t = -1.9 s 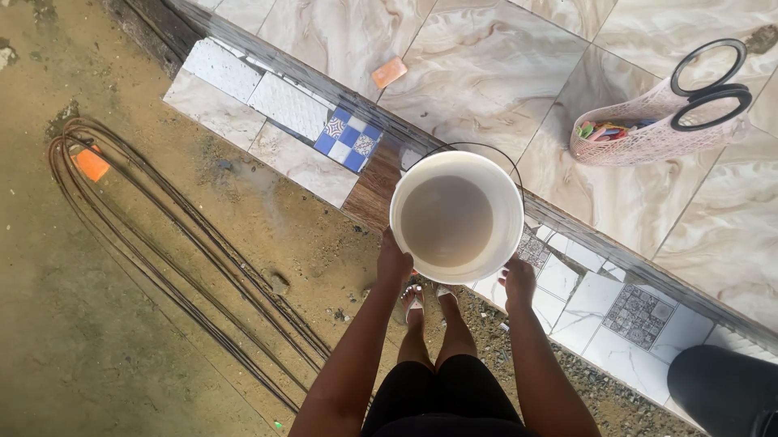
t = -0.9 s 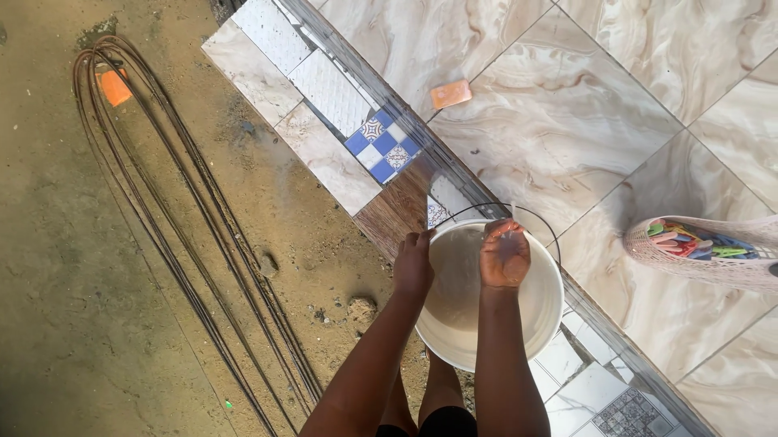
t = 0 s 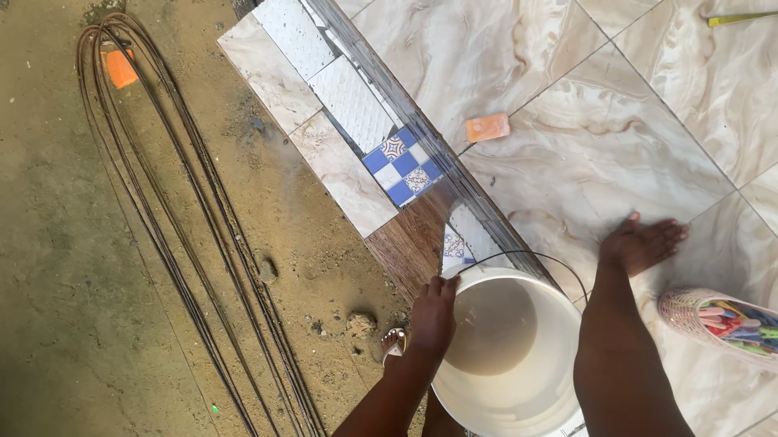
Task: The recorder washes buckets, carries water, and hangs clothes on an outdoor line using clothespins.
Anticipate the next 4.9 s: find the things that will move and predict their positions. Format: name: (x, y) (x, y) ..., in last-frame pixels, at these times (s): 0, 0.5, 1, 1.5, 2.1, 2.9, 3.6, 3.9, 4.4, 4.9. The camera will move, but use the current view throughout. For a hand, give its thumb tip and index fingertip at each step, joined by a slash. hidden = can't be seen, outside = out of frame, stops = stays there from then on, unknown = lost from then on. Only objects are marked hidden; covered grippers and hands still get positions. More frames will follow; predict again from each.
white plastic bucket: (508, 352) (502, 343) (503, 337) (497, 322) (515, 335) (509, 357) (511, 354) (512, 358) (514, 359) (515, 348)
orange soap bar: (487, 127) (487, 127) (494, 123) (631, 154) stops
left hand: (443, 303)/(454, 276) (445, 306)/(456, 276) (447, 305)/(458, 276) (448, 300)/(458, 272) (450, 303)/(455, 283) (447, 301)/(456, 277) (451, 296)/(457, 274) (452, 298)/(458, 277) (444, 308)/(454, 285) (451, 380)/(430, 337)
right hand: (635, 212)/(674, 220) (443, 177)/(459, 144) (491, 131)/(480, 119) (533, 101)/(566, 86) (401, 210)/(402, 207) (573, 303)/(575, 299) (522, 254)/(517, 255) (500, 293)/(498, 293) (498, 372)/(488, 361) (581, 419)/(553, 394)

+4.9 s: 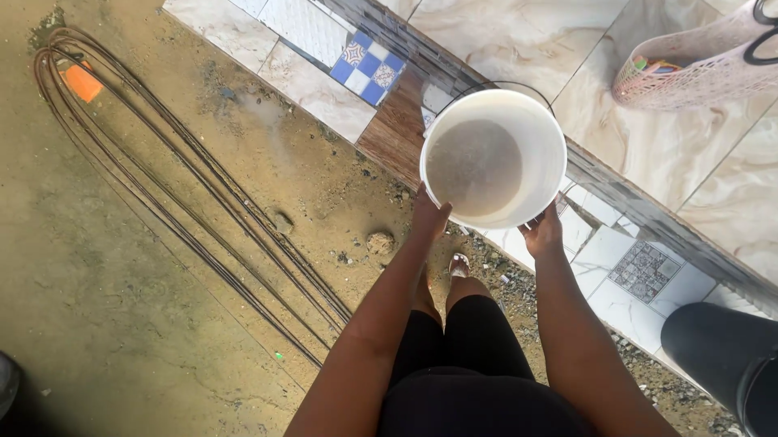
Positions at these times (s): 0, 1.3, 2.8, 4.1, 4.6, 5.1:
white plastic bucket: (492, 159) (560, 316) (476, 327) (471, 382) (495, 387) (494, 359)
left hand: (448, 204)/(422, 178) (455, 277)/(438, 254) (288, 373)/(283, 355) (271, 337)/(266, 318) (296, 343)/(292, 325) (301, 387)/(295, 370)
right hand: (559, 193)/(536, 191) (592, 325)/(602, 321) (500, 331)/(502, 321) (465, 385)/(480, 397) (497, 403)/(515, 405) (483, 370)/(501, 369)

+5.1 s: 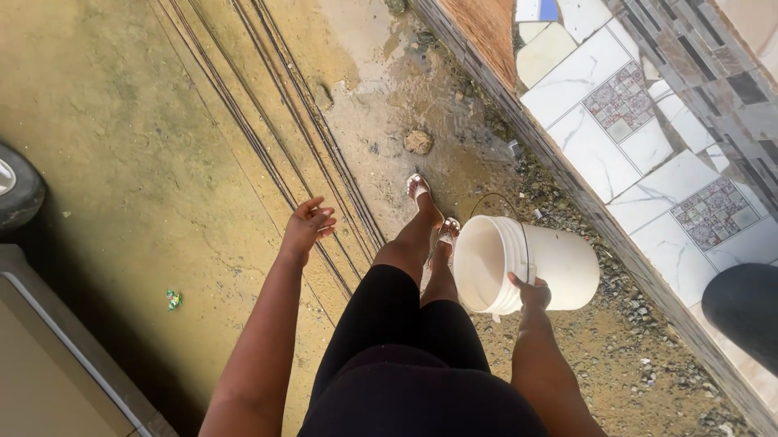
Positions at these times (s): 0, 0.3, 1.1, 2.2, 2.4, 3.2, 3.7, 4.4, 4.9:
white plastic bucket: (523, 267) (511, 238) (486, 215) (199, 185) (160, 195) (222, 300) (120, 162) outside outside
left hand: (327, 212)/(322, 200) (311, 224)/(304, 213) (356, 215)/(347, 203) (166, 246)/(179, 232) (150, 256)/(166, 243) (241, 312)/(248, 298) (110, 137)/(121, 141) outside outside/(5, 235)
right hand: (508, 273)/(526, 281) (500, 235)/(519, 255) (527, 212)/(522, 222) (254, 137)/(261, 147) (218, 149)/(232, 156) (200, 300)/(213, 291) (101, 121)/(110, 123) outside/(1, 147) outside/(7, 157)

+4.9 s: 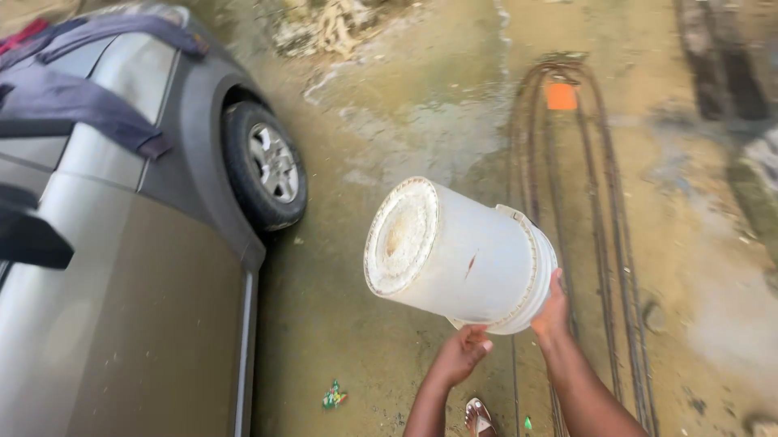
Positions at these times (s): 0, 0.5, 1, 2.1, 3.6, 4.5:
white plastic bucket: (459, 257) (693, 320) outside hidden hidden hidden
left hand: (492, 349)/(488, 333) (586, 400)/(584, 380) outside outside unknown
right hand: (560, 272)/(534, 263) outside/(764, 382) outside unknown

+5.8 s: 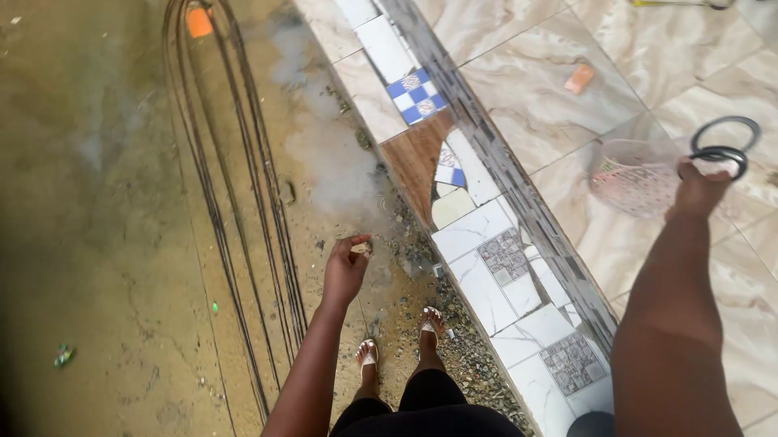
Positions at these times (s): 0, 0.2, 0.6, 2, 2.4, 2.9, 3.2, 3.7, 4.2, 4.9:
pink peg basket with black ring handles: (650, 180) (645, 181) (542, 177) (110, 69) (97, 15) outside outside outside outside outside
left hand: (363, 258)/(364, 238) (359, 267)/(359, 250) (359, 249)/(355, 238) (55, 58)/(57, 67) outside outside outside outside outside outside
right hand: (681, 160)/(714, 166) (688, 154)/(708, 159) (548, 150)/(549, 156) (104, 109)/(101, 96) (109, 36)/(103, 29) outside outside outside outside outside

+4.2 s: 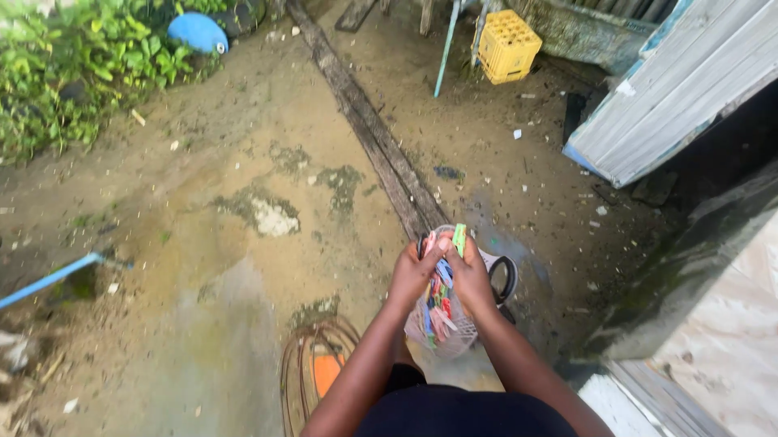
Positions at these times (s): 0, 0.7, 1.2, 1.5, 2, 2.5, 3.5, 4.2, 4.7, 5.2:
pink peg basket with black ring handles: (447, 295) (423, 85) (465, 10) outside outside outside outside outside outside outside
green clothespin: (459, 238) (496, 74) outside outside outside outside hidden hidden hidden hidden
light blue clothespin: (444, 272) (438, 76) outside outside outside outside outside outside outside outside
pink clothespin: (430, 245) (421, 60) outside outside outside outside outside outside outside outside
left hand: (444, 243)/(439, 251) (432, 58)/(431, 64) outside outside outside outside outside outside outside outside
right hand: (448, 244)/(442, 237) (494, 69)/(494, 71) outside outside outside outside outside outside outside outside

